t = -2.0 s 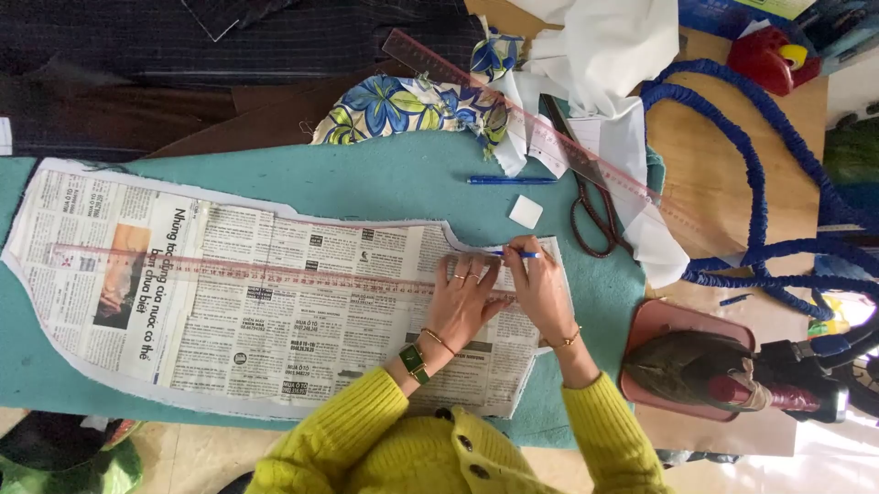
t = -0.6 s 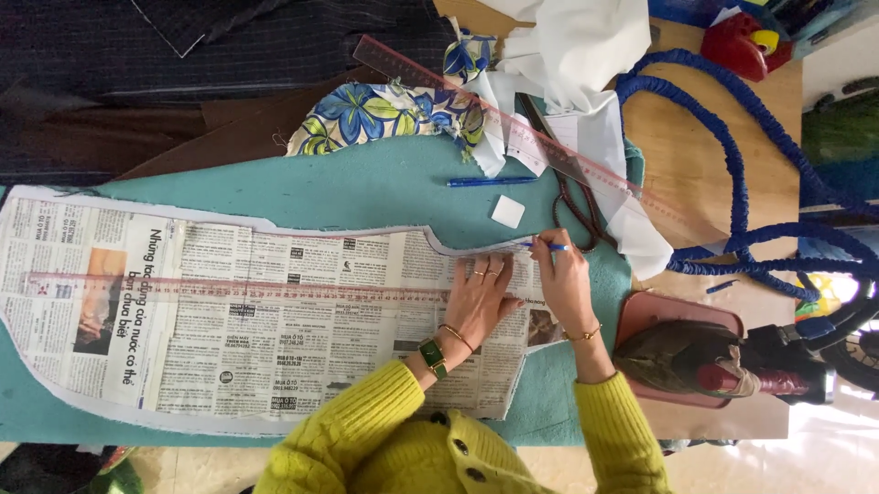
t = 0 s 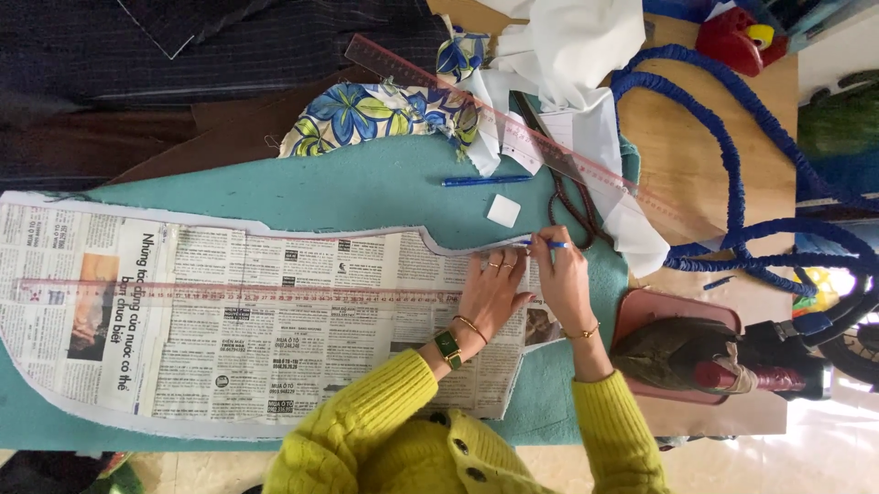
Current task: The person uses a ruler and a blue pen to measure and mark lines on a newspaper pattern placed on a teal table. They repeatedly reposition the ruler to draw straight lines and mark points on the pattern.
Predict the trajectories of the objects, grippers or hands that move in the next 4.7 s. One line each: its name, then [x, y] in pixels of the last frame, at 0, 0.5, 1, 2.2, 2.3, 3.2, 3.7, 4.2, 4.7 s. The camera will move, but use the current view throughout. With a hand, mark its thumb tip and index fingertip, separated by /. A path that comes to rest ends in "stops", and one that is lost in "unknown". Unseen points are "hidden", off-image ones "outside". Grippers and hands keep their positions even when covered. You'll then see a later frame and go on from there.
blue pen: [545, 244] [547, 244] [556, 240] [587, 386] [586, 344] [549, 310] [448, 447] [493, 427] [504, 410]
clear red-edged tapered ruler: [522, 139] [522, 139] [522, 139] [522, 139] [522, 139] [457, 180] [437, 307] [413, 376] [422, 366]
left hand: [531, 292]/[523, 254] [530, 291]/[524, 254] [531, 292]/[523, 251] [512, 353]/[532, 336] [501, 367]/[515, 349] [473, 359]/[464, 296] [443, 320]/[451, 328] [402, 391]/[426, 364] [405, 393]/[434, 358]
right hand: [538, 237]/[539, 243] [539, 238]/[542, 242] [553, 234]/[554, 237] [584, 376]/[576, 357] [586, 334]/[584, 314] [513, 316]/[550, 307] [406, 436]/[454, 397] [481, 413]/[516, 401] [493, 403]/[523, 388]

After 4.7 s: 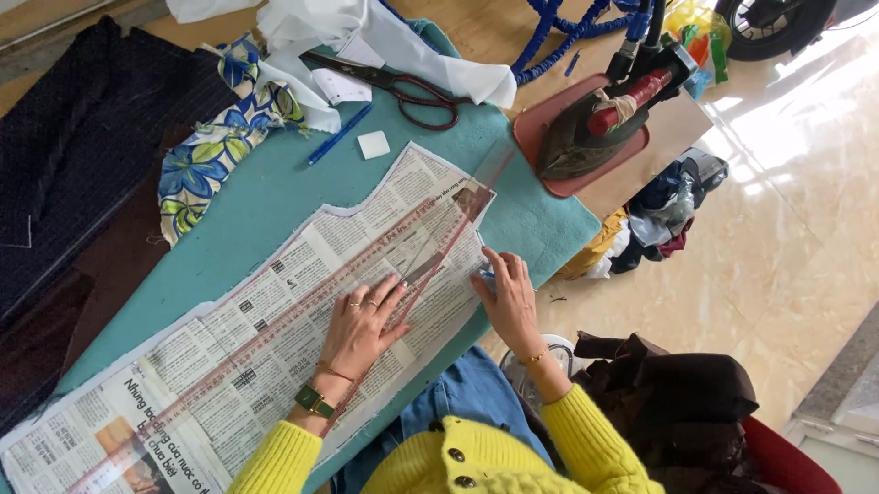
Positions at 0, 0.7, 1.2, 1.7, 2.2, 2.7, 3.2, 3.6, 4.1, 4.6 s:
blue pen: [485, 276] [491, 274] [490, 271] [493, 270] [489, 270] [491, 271] [489, 271] [495, 271] [516, 212] [517, 201]
left hand: [409, 328]/[406, 285] [390, 332]/[393, 295] [390, 333]/[394, 293] [441, 245]/[460, 222] [453, 238]/[470, 211] [456, 238]/[471, 210] [454, 239]/[473, 210] [456, 240]/[472, 212] [459, 230]/[475, 212] [459, 231]/[474, 212]
right hand: [473, 279]/[484, 249] [464, 274]/[469, 248] [465, 272]/[471, 244] [466, 271]/[471, 243] [468, 271]/[471, 242] [468, 271]/[472, 242] [470, 272]/[472, 242] [477, 273]/[476, 243] [520, 208]/[512, 206] [516, 195]/[510, 197]

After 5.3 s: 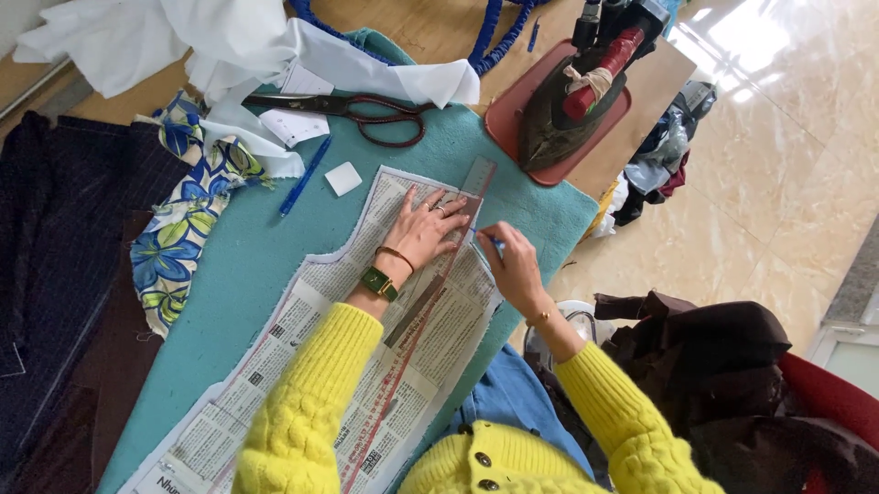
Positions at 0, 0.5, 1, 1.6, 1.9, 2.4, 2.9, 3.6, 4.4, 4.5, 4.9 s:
blue pen: [492, 240] [490, 232] [488, 252] [492, 239] [488, 229] [510, 234] [564, 322] [563, 379] [575, 381] [573, 386] [574, 388]
clear red-edged tapered ruler: [408, 324] [407, 325] [408, 324] [408, 327] [409, 325] [409, 326] [407, 333] [409, 291] [507, 322] [503, 323] [512, 328]
left hand: [454, 244]/[465, 223] [454, 245]/[464, 223] [454, 245]/[465, 223] [455, 245]/[465, 223] [454, 245]/[465, 223] [455, 245]/[466, 221] [433, 311]/[399, 297] [420, 259]/[412, 271] [470, 281]/[447, 255] [474, 282]/[452, 248] [481, 287]/[471, 252]
right hand: [476, 236]/[478, 237] [483, 226]/[483, 234] [468, 245]/[473, 248] [484, 233]/[485, 240] [480, 223]/[485, 229] [494, 226]/[495, 226] [554, 316]/[543, 310] [561, 385]/[537, 373] [550, 384]/[574, 399] [548, 388]/[571, 403] [548, 397]/[570, 410]

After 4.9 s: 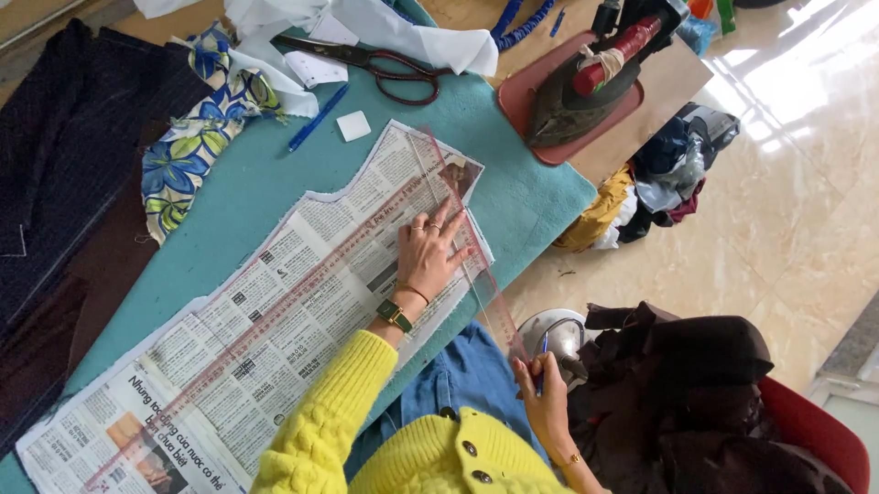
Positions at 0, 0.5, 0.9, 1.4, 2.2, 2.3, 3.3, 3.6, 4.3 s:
blue pen: [543, 358] [540, 361] [544, 355] [563, 341] [502, 215] [496, 213] [512, 249] [507, 250] [518, 266]
left hand: [468, 248]/[464, 212] [472, 253]/[455, 214] [472, 252]/[456, 213] [479, 266]/[455, 213] stops
right hand: [517, 364]/[536, 379] [516, 367]/[533, 384] [519, 364]/[536, 378] [553, 334]/[544, 327] [499, 219]/[491, 209] [491, 213]/[484, 202] [507, 248]/[502, 248] [503, 247]/[497, 245] [505, 265]/[507, 269]

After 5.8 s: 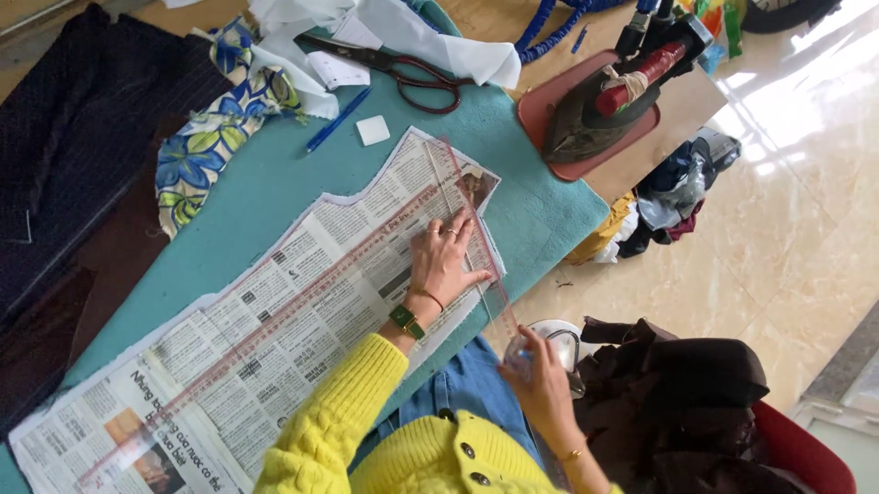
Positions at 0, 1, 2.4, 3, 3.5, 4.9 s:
blue pen: [523, 353] [421, 328] [540, 308] [526, 291] [533, 293] [364, 325]
clear red-edged tapered ruler: [500, 302] [370, 343] [366, 358] [369, 358] [367, 358] [317, 343]
left hand: [493, 276]/[470, 217] [373, 431]/[360, 428] [423, 361]/[414, 347] [478, 284]/[483, 276] [472, 288]/[476, 273] [418, 419]/[381, 398]
right hand: [500, 368]/[520, 330] [418, 336]/[395, 327] [571, 295]/[532, 291] [514, 289]/[515, 293] [516, 283]/[505, 283] [357, 360]/[360, 335]

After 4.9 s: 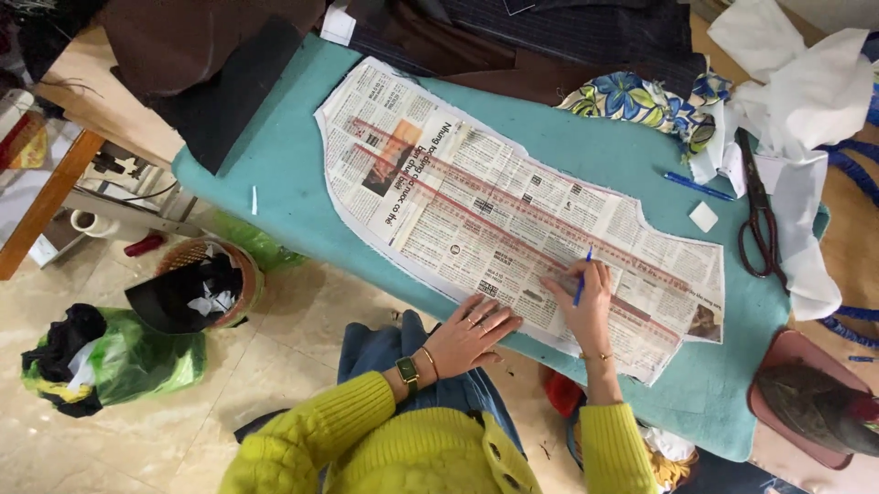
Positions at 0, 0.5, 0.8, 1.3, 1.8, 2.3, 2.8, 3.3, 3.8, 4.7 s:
blue pen: [582, 277] [580, 256] [596, 243] [608, 240] [642, 251] [627, 373] [589, 435] [674, 420] [676, 402] [691, 398]
clear red-edged tapered ruler: [505, 244] [512, 231] [500, 217] [495, 216] stops
long clear straight ruler with red markings: [519, 207] [519, 207] [519, 207] [520, 201] [554, 198] [625, 169] [585, 321] [564, 334] stops
left hand: [508, 359]/[522, 319] [508, 355]/[523, 318] [505, 354]/[525, 317] [506, 355]/[526, 321] [528, 355]/[536, 318] [633, 245]/[634, 276] [608, 333]/[639, 326] [600, 354]/[632, 349] [599, 352]/[628, 349] [593, 348]/[625, 346]
right hand: [542, 284]/[570, 277] [541, 262]/[568, 257] [567, 243]/[578, 237] [575, 247]/[593, 229] [610, 249]/[618, 250] [607, 353]/[615, 343] [602, 431]/[582, 420] [684, 431]/[680, 410] [683, 404]/[683, 391] [701, 399]/[690, 387]

